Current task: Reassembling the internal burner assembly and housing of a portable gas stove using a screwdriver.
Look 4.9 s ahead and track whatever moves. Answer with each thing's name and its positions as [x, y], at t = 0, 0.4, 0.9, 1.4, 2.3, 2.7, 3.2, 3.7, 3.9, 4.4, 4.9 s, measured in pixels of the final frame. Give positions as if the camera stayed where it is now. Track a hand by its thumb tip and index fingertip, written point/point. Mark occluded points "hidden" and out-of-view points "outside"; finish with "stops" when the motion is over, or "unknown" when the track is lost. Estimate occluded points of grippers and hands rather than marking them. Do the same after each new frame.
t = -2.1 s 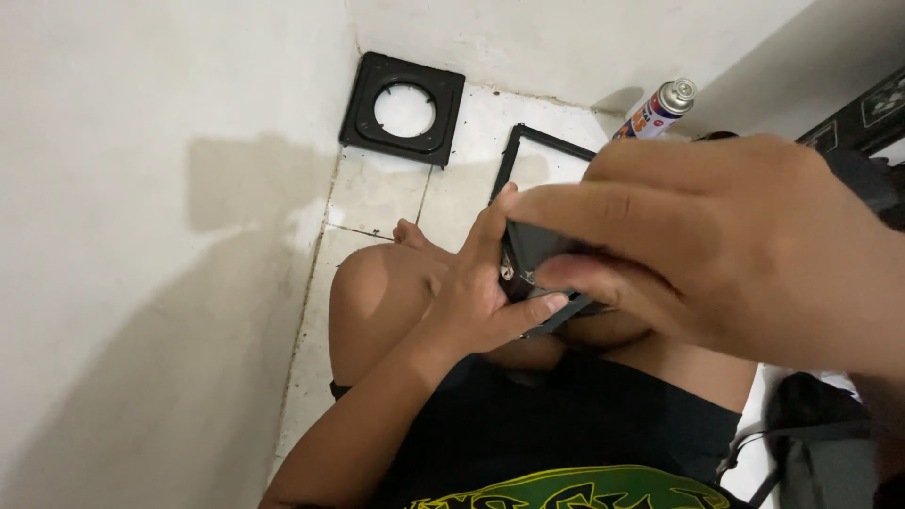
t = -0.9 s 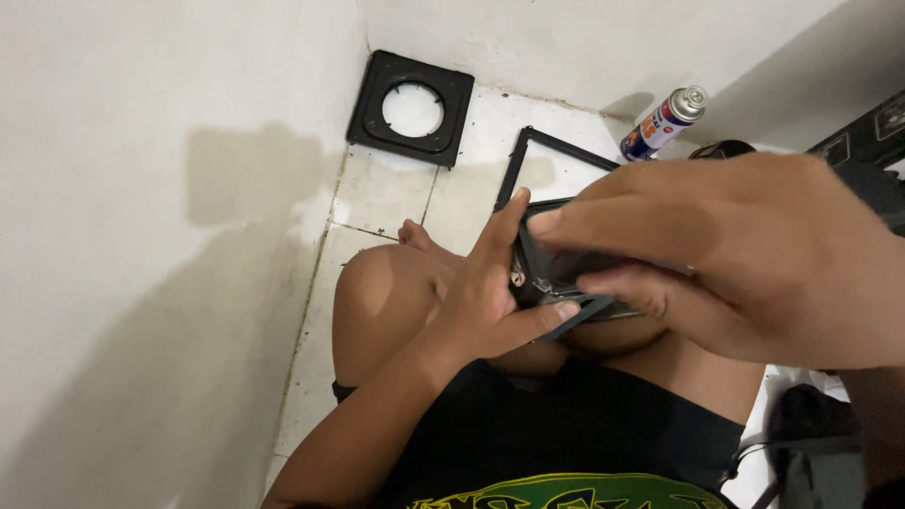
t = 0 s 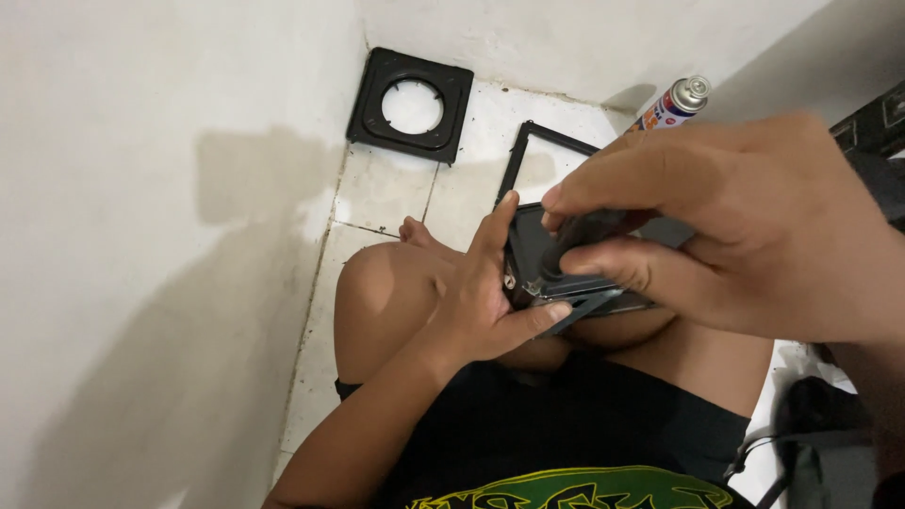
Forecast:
black portable gas stove body with burner: [573, 269] [582, 261] [691, 276] [650, 201] [634, 121] [604, 118] [588, 121] [442, 246] [433, 266] [434, 264] [419, 273]
black-handled screwdriver: [577, 240] [580, 241] hidden hidden [627, 268] [594, 267] [585, 283] [577, 298] [574, 303] [574, 314] hidden
left hand: [558, 305]/[511, 198] [556, 305]/[509, 199] [575, 367]/[550, 241] [577, 322]/[582, 329] [514, 261]/[456, 166] [507, 188]/[465, 140] [436, 215]/[448, 182] [365, 325]/[326, 245] [356, 358]/[316, 293] [499, 408]/[492, 295] [498, 405]/[491, 298]
right hand: [581, 274]/[573, 200] [569, 284]/[566, 209] [882, 183]/[842, 171] unknown

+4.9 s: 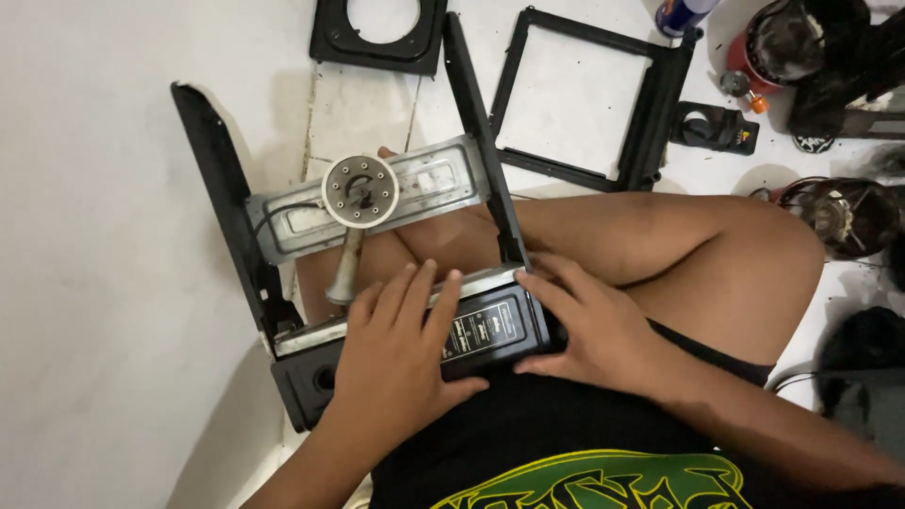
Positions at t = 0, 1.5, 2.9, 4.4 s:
black portable gas stove body with burner: [375, 247] [385, 258] [369, 255] [409, 255]
black-handled screwdriver: hidden [610, 290] [509, 290] hidden
left hand: [477, 383]/[455, 274] [381, 378]/[373, 329] [285, 336]/[274, 282] [357, 318]/[332, 267]
right hand: [527, 371]/[522, 274] [491, 366]/[481, 280] [437, 380]/[385, 301] [504, 323]/[495, 253]

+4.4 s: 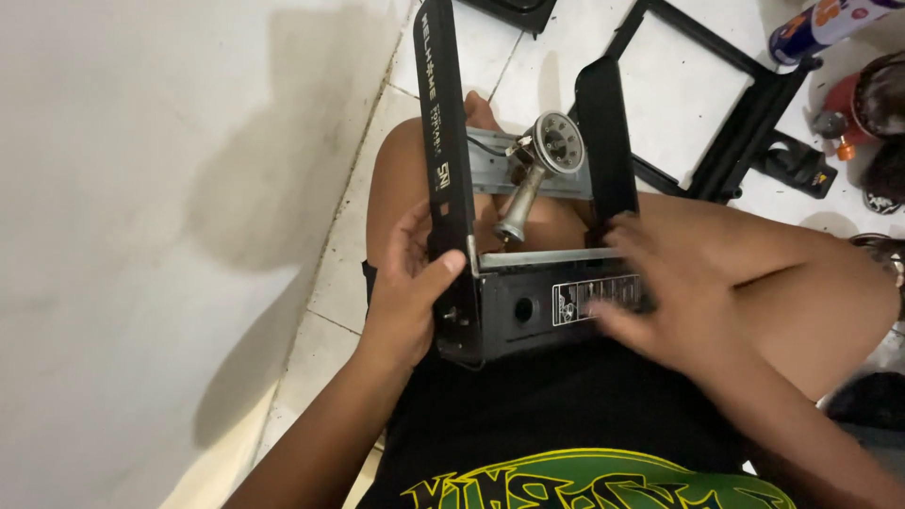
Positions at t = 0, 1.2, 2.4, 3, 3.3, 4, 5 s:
black portable gas stove body with burner: [523, 212] [524, 211] [604, 197] [721, 88] [656, 92] [638, 196] [592, 247]
black-handled screwdriver: hidden hidden [848, 401] outside hidden hidden [805, 209]
left hand: [464, 256]/[432, 202] [424, 331]/[379, 234] [429, 244]/[440, 165] [491, 176]/[532, 115] [594, 261]/[548, 148] [483, 286]/[496, 265] [574, 138]/[612, 106]
right hand: [591, 309]/[608, 237] [705, 329]/[678, 249] [763, 473]/[826, 226] outside outside/[851, 109] outside/[875, 104] [738, 232]/[799, 82]

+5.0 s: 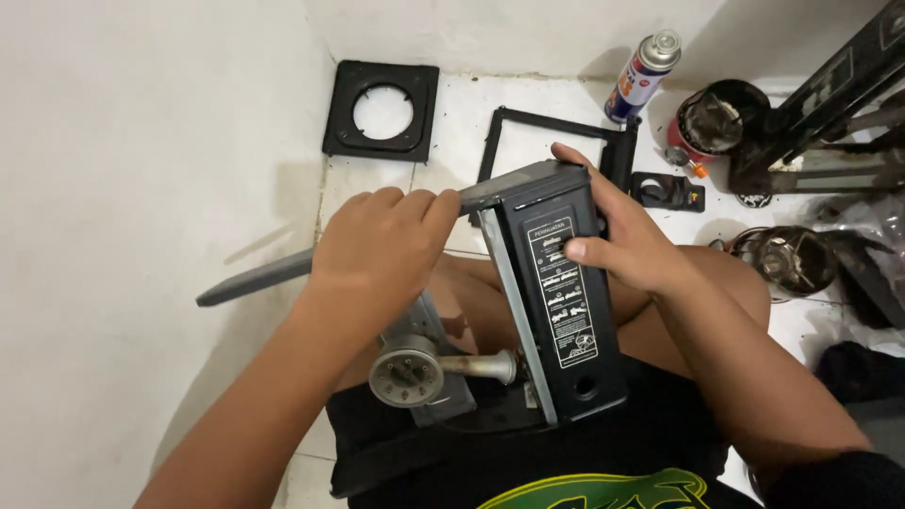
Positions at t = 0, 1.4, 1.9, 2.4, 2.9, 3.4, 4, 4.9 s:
black portable gas stove body with burner: [474, 304] [378, 243] [383, 235] [369, 234] [392, 283] [405, 294] stops
black-handled screwdriver: [602, 226] [629, 185] [567, 250] [536, 215] [523, 197] [511, 230] [508, 222] [501, 222]
left hand: [425, 233]/[442, 205] [280, 187]/[256, 102] [243, 163]/[271, 150] [221, 183]/[267, 178] [268, 258]/[260, 242] [420, 268]/[390, 161] [429, 257]/[403, 165] [424, 259]/[410, 166]
right hand: [564, 257]/[560, 151] [622, 138]/[573, 107] [543, 253]/[545, 160] [488, 266]/[511, 114] [489, 214]/[483, 130] [481, 244]/[473, 170] [492, 224]/[480, 169] [476, 221]/[473, 172]

